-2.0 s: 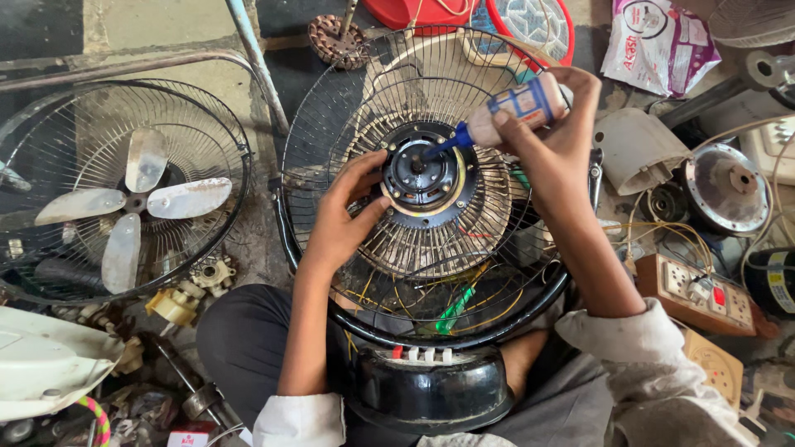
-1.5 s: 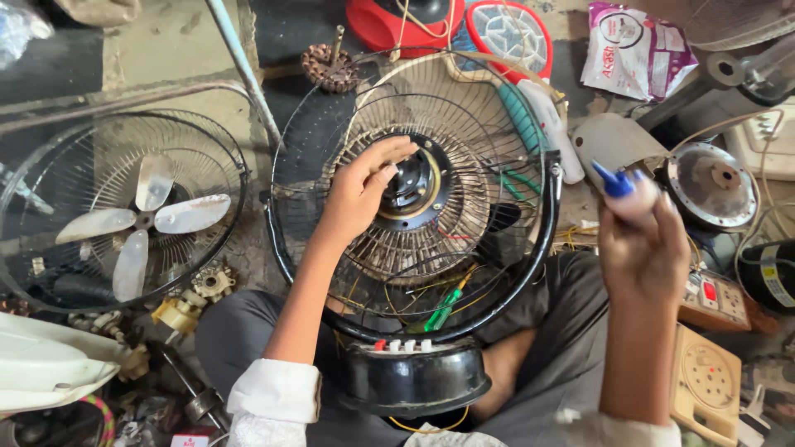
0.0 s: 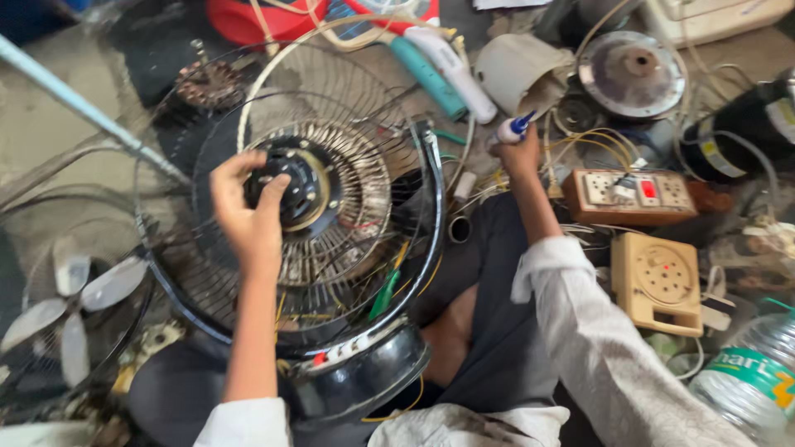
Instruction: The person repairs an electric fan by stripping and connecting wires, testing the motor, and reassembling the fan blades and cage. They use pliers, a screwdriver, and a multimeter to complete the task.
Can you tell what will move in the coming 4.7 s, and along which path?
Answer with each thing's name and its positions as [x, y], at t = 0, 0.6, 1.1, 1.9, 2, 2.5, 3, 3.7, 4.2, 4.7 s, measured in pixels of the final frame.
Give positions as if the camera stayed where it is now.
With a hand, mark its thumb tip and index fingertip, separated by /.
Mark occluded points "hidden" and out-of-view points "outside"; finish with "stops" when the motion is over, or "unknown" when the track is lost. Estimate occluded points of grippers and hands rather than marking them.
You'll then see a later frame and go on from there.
black table fan with wire cage: [298, 230] [293, 231] [309, 223] [325, 212] [322, 214] [327, 211] [321, 219] [325, 217] [326, 215] [332, 215]
green-handled pliers: [435, 134] [435, 134] [419, 130] [374, 175] [360, 183] [297, 260] [353, 198] [399, 184] [404, 180] [447, 187]
left hand: [283, 179]/[263, 170] [275, 176]/[277, 172] [297, 178]/[261, 164] [216, 199]/[235, 182] [202, 214]/[219, 198] [212, 217]/[207, 199] [216, 208]/[216, 186] [292, 161]/[297, 149] [299, 176]/[259, 149] [203, 273]/[206, 225]
right hand: [490, 139]/[514, 112] [480, 163]/[494, 148] [423, 144]/[425, 130] [366, 169]/[353, 169] [342, 159]/[336, 174] [291, 256]/[285, 254] [347, 202]/[343, 198] [391, 189]/[387, 185] [401, 186]/[394, 182] [448, 171]/[440, 170]

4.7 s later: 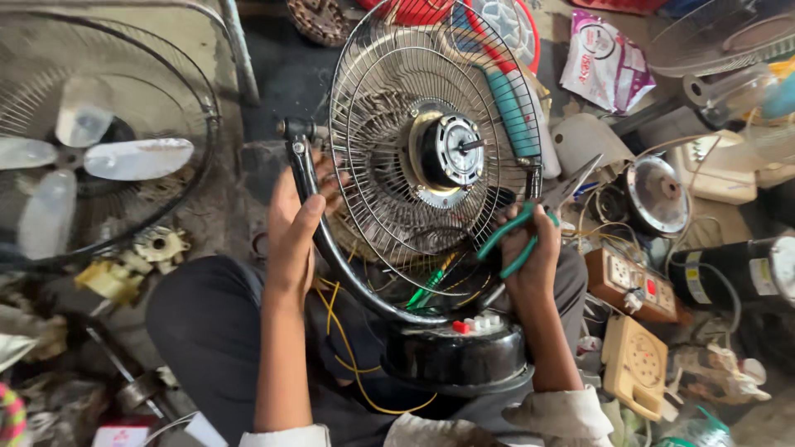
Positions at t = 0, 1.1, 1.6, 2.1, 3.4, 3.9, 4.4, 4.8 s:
black table fan with wire cage: [429, 199] [393, 189] [383, 188] [384, 191] [391, 194] [408, 202] stops
green-handled pliers: [532, 221] [561, 332] [558, 327] [557, 314] [619, 342] stops
short dark metal pipe: [516, 257] [516, 257] [516, 257] [516, 257] [667, 281] [469, 195] [540, 225] [511, 233]
left hand: [323, 197]/[315, 150] [244, 180]/[232, 159] [260, 182]/[233, 161] [263, 181]/[234, 160] [266, 187]/[244, 167] [298, 191]/[300, 170] [413, 134]/[428, 125] [425, 141]/[418, 139]
right hand: [540, 208]/[529, 204] [550, 331]/[564, 324] [543, 328]/[564, 311] [527, 330]/[550, 306] [611, 298]/[622, 245] [453, 219]/[472, 174] [497, 238]/[533, 215] [472, 243]/[512, 220]

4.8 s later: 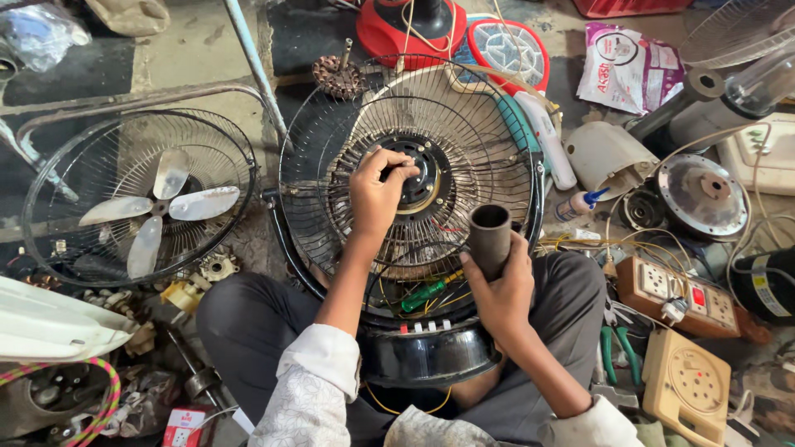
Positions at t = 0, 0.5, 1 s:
short dark metal pipe: [489, 241] [459, 157] [544, 148]
left hand: [414, 167]/[406, 166] [383, 179]/[364, 158] [409, 165]/[418, 145]
right hand: [466, 255]/[503, 230] [465, 184]/[476, 139] [509, 180]/[544, 144]

